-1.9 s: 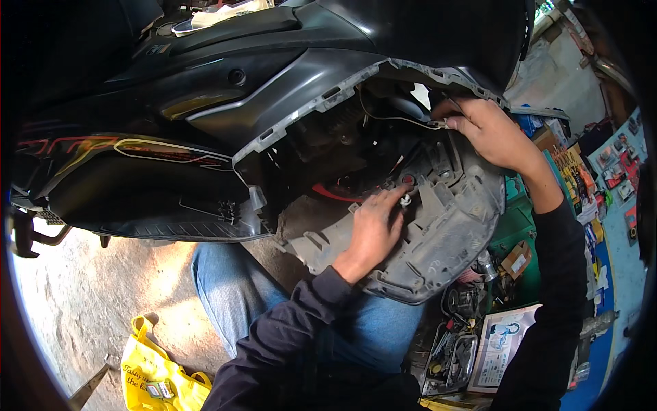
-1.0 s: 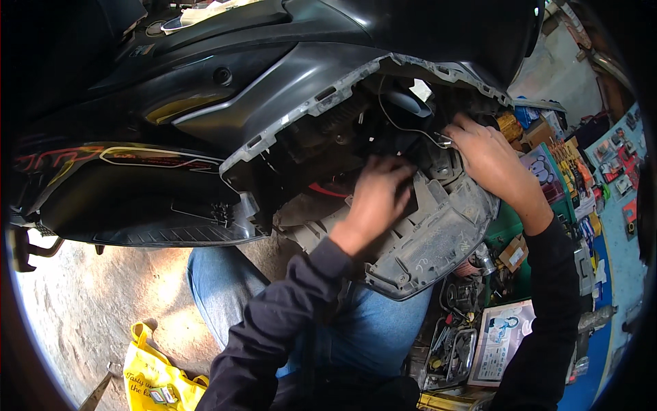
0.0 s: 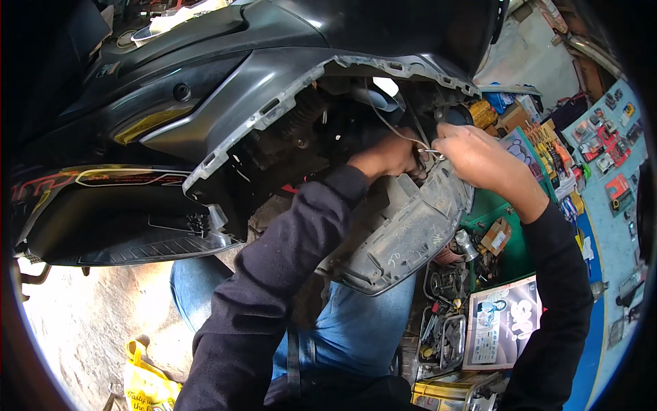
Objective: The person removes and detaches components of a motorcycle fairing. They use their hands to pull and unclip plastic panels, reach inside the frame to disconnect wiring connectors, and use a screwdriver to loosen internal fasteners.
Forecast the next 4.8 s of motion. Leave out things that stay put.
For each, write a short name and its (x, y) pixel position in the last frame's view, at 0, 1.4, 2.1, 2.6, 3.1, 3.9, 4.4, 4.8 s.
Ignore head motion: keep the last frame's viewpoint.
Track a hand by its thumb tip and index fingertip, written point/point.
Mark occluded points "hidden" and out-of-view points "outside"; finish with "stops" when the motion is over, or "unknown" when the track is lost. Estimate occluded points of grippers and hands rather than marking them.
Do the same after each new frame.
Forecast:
left hand: (418, 174)/(422, 159) (420, 160)/(425, 158) (418, 160)/(422, 157) (420, 161)/(426, 162) (422, 168)/(418, 162) (407, 161)/(410, 149) (415, 162)/(417, 149) (422, 162)/(420, 151)
right hand: (458, 154)/(446, 149) (455, 157)/(436, 144) (454, 155)/(449, 152) (452, 156)/(437, 147) (448, 159)/(436, 154) (440, 154)/(441, 152) stops

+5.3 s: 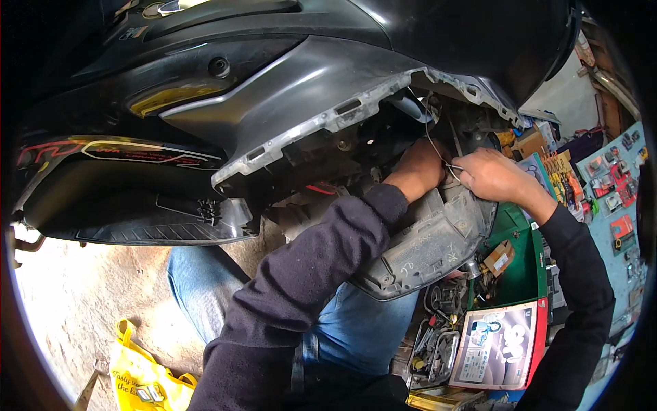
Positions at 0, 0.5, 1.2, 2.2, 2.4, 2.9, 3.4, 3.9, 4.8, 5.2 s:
grey plastic fairing panel: (427, 238) (429, 241) (426, 241) (414, 234) stops
thin wire with white connector: (431, 142) (434, 143) (410, 146) (386, 139) (377, 140) (385, 143) (376, 145) (353, 161) (368, 159) (378, 160)
green-handled screwdriver: hidden hidden hidden hidden hidden hidden hidden hidden (344, 215) (356, 225)
left hand: (448, 179)/(448, 163) (448, 175)/(445, 163) (431, 178)/(435, 190) (395, 184)/(393, 178) (384, 184)/(378, 178) (393, 200)/(390, 191) (380, 194)/(381, 170) (374, 189)/(374, 180) (336, 228)/(326, 221) (348, 237)/(337, 228)
right hand: (464, 173)/(461, 169) (462, 178)/(464, 178) (456, 166)/(453, 168) (434, 171)/(429, 162) (425, 171)/(421, 162) (434, 178)/(428, 168) (423, 164)/(420, 159) (385, 159)/(391, 158) (401, 182)/(409, 183) (403, 181)/(405, 181)

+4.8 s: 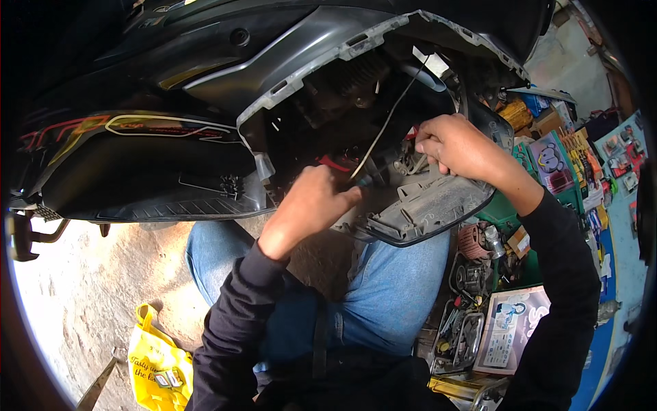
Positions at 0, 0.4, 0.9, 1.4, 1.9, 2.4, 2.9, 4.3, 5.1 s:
thin wire with white connector: (386, 123) (396, 124) (395, 124) (407, 124) (389, 112) (387, 115) (376, 113) (403, 116) (394, 118)
green-handled screwdriver: (365, 180) (378, 189) (377, 192) (382, 188) (379, 184) (374, 198) (381, 182) (380, 187) (373, 187)
left hand: (358, 192)/(349, 188) (371, 200)/(359, 193) (373, 203)/(359, 195) (379, 200)/(367, 191) (368, 188)/(376, 184) (385, 194)/(373, 191) (372, 177)/(366, 180) (386, 203)/(360, 182) (375, 193)/(350, 189)
right hand: (420, 144)/(428, 146) (422, 142)/(423, 143) (423, 144)/(426, 142) (444, 147)/(448, 134) (454, 154)/(455, 152) (449, 154)/(452, 153) (404, 187)/(390, 177) (395, 184)/(370, 178) (394, 181)/(376, 172)

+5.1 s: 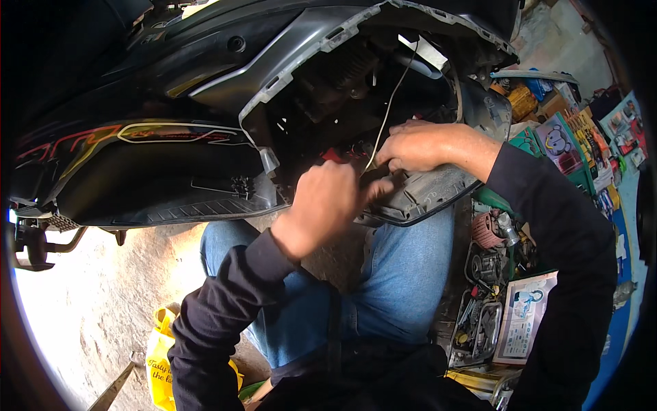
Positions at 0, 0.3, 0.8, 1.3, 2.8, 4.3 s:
thin wire with white connector: (389, 107) (375, 108) (386, 108) (365, 107) (385, 100) (383, 107)
left hand: (377, 181)/(354, 179) (374, 176)/(356, 181) (393, 199)/(371, 174) (361, 170)/(347, 185) (373, 176)/(355, 155) (379, 168)/(356, 173)
right hand: (397, 169)/(379, 162) (414, 139)/(395, 135) (426, 118)/(406, 114) (420, 127)/(406, 124) (426, 136)/(423, 131) (424, 130)/(422, 126)

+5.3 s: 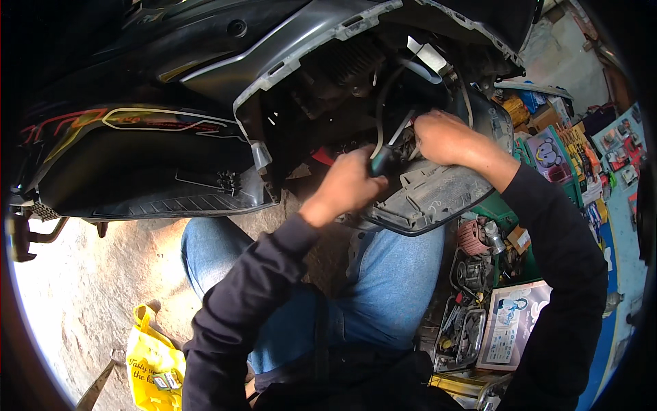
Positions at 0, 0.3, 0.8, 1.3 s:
thin wire with white connector: (379, 108) (402, 105) (401, 103) (391, 100)
green-handled screwdriver: (384, 156) (401, 154) (402, 155) (398, 147)
left hand: (384, 176)/(377, 155) (402, 169)/(394, 147) (405, 168)/(384, 155) (398, 166)/(383, 154)
right hand: (423, 141)/(424, 138) (424, 153)/(428, 151) (426, 126)/(429, 129) (435, 130)/(435, 124)

